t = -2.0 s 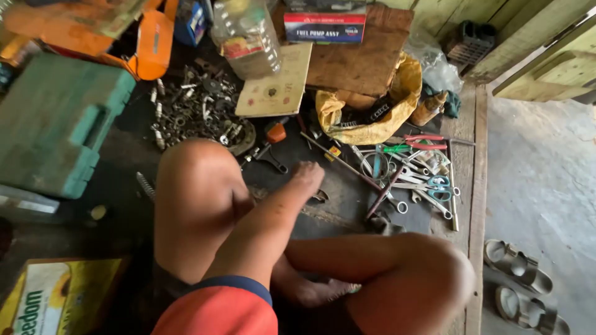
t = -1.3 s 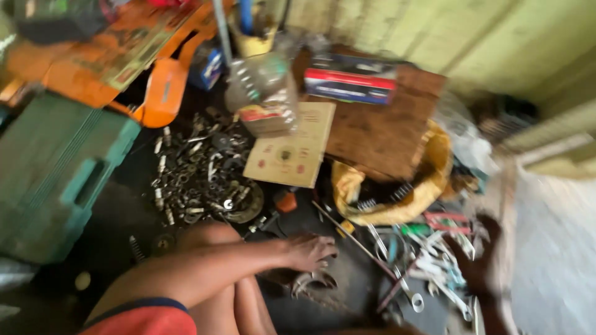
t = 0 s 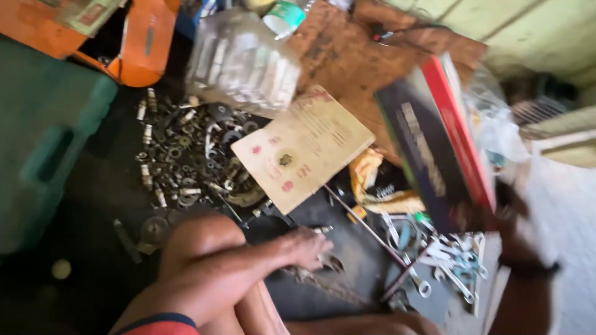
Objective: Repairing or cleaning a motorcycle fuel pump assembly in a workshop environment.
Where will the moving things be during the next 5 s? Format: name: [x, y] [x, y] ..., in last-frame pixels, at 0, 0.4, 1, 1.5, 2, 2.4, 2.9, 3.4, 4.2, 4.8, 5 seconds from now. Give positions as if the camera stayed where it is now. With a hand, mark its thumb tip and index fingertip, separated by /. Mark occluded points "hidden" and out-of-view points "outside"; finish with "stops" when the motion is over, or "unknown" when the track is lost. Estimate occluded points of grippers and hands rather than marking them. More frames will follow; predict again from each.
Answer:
fuel pump assy cardboard box: [436, 144] [377, 289] [366, 284] [363, 287] [363, 278] [363, 274] [363, 282] [366, 274] [371, 278] [373, 275] [385, 271]
curved metal brake shoe: [328, 262] [311, 241] [298, 248] [283, 257] stops
left hand: [318, 262]/[324, 244] [297, 237]/[298, 236] [332, 259]/[323, 223] [331, 287]/[350, 281] [325, 298]/[346, 286] [322, 297]/[331, 290] [320, 298]/[329, 292] [320, 296]/[332, 290] [318, 298]/[332, 286] [325, 283]/[332, 265] [314, 262]/[327, 250]
right hand: [467, 211]/[475, 196] [407, 314]/[394, 293] [358, 304]/[383, 279] [363, 294]/[373, 280] [357, 298]/[371, 281] [365, 296]/[375, 287] [357, 307]/[378, 274] [367, 292]/[372, 290] [414, 241]/[421, 244] [342, 276]/[357, 244] [347, 282]/[373, 246]

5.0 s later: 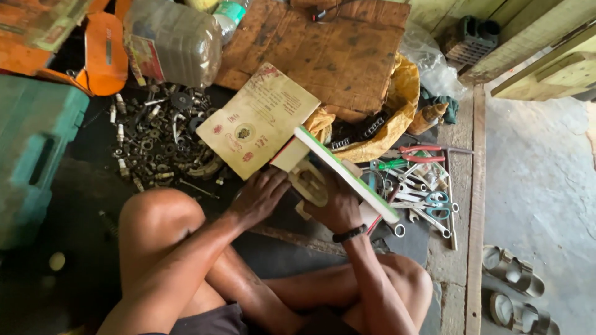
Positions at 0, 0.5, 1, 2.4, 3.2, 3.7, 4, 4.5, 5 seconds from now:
fuel pump assy cardboard box: [333, 184] [326, 191] [361, 81] [270, 29] stops
cream plastic fuel pump assembly: [311, 184] [383, 195] [408, 248] [339, 194] [285, 178] [285, 184] [288, 187] [289, 190] [287, 192]
green-handled screwdriver: [391, 165] [391, 165] [391, 165] [391, 165] [391, 165] [391, 165] [391, 165] [379, 146] [376, 150]
left hand: [278, 195]/[287, 182] [289, 187]/[299, 178] [305, 84]/[307, 74] [320, 187]/[319, 174] [286, 199]/[289, 187] [284, 201]/[287, 189] [286, 201]/[289, 192] [286, 203]/[288, 197] [285, 203]/[288, 197]
right hand: [306, 203]/[321, 167] [366, 219]/[404, 189] [431, 273]/[411, 235] [356, 200]/[350, 178] [290, 216]/[300, 198] [311, 204]/[312, 204] [360, 167]/[358, 152] [354, 168]/[351, 159] [397, 169]/[406, 159]

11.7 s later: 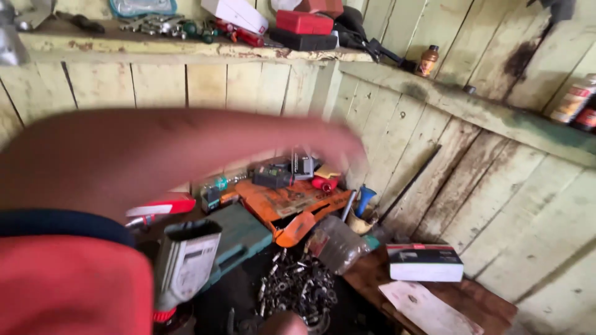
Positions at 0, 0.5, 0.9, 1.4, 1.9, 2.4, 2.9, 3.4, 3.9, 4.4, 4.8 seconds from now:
small red-handled screwdriver: hidden hidden hidden [381, 331] outside outside outside outside outside outside outside
left hand: [341, 166]/[357, 162] outside/[388, 331] [370, 331]/[381, 323] outside [339, 329]/[343, 329] outside/[349, 334] outside outside outside outside outside

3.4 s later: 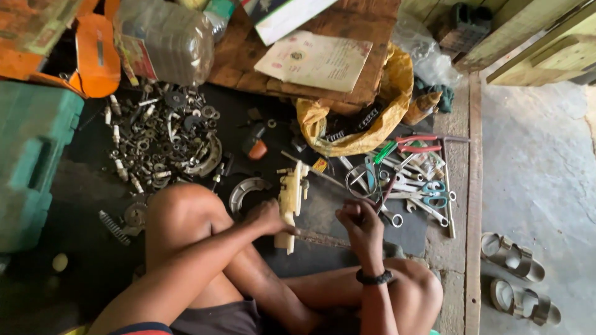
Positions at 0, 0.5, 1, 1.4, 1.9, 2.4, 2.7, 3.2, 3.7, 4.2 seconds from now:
cream plastic fuel pump assembly: [291, 205] [311, 198] [307, 200] [305, 202] [310, 205] stops
small red-handled screwdriver: [351, 210] [340, 208] [337, 216] [329, 215] [325, 218] [327, 223] [324, 226] stops
left hand: [298, 235]/[274, 205] [295, 216]/[292, 185] [285, 220]/[286, 190] [279, 207]/[291, 193] [288, 218]/[286, 197] [298, 227]/[289, 208] [298, 227]/[292, 204] [295, 227]/[288, 207] [295, 229]/[287, 211] [296, 230]/[287, 213]
right hand: [342, 212]/[345, 205] [347, 209]/[352, 203] [334, 216]/[337, 212] [336, 215]/[339, 210] [330, 220]/[332, 213] [329, 224]/[331, 215] [327, 230]/[325, 221] [328, 231]/[324, 222] [321, 235]/[315, 226] [327, 235]/[320, 226]

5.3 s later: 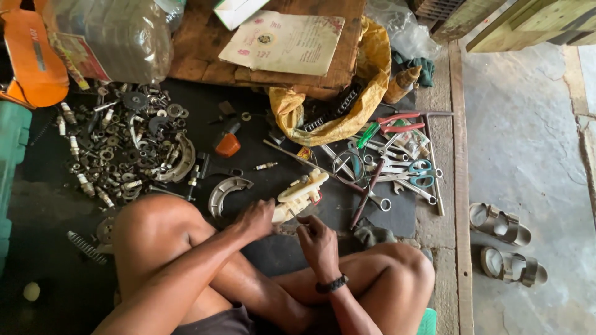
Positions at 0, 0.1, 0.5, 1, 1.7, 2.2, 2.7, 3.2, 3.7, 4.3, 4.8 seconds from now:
right hand: [303, 225]/[301, 218] [304, 226]/[299, 218] [299, 226]/[297, 218] [298, 223]/[296, 217] [293, 221]/[293, 212] [295, 213]/[289, 217] [292, 219]/[294, 213] [297, 216]/[289, 220] [304, 220]/[300, 219] [299, 217]/[297, 221] [301, 226]/[301, 219]

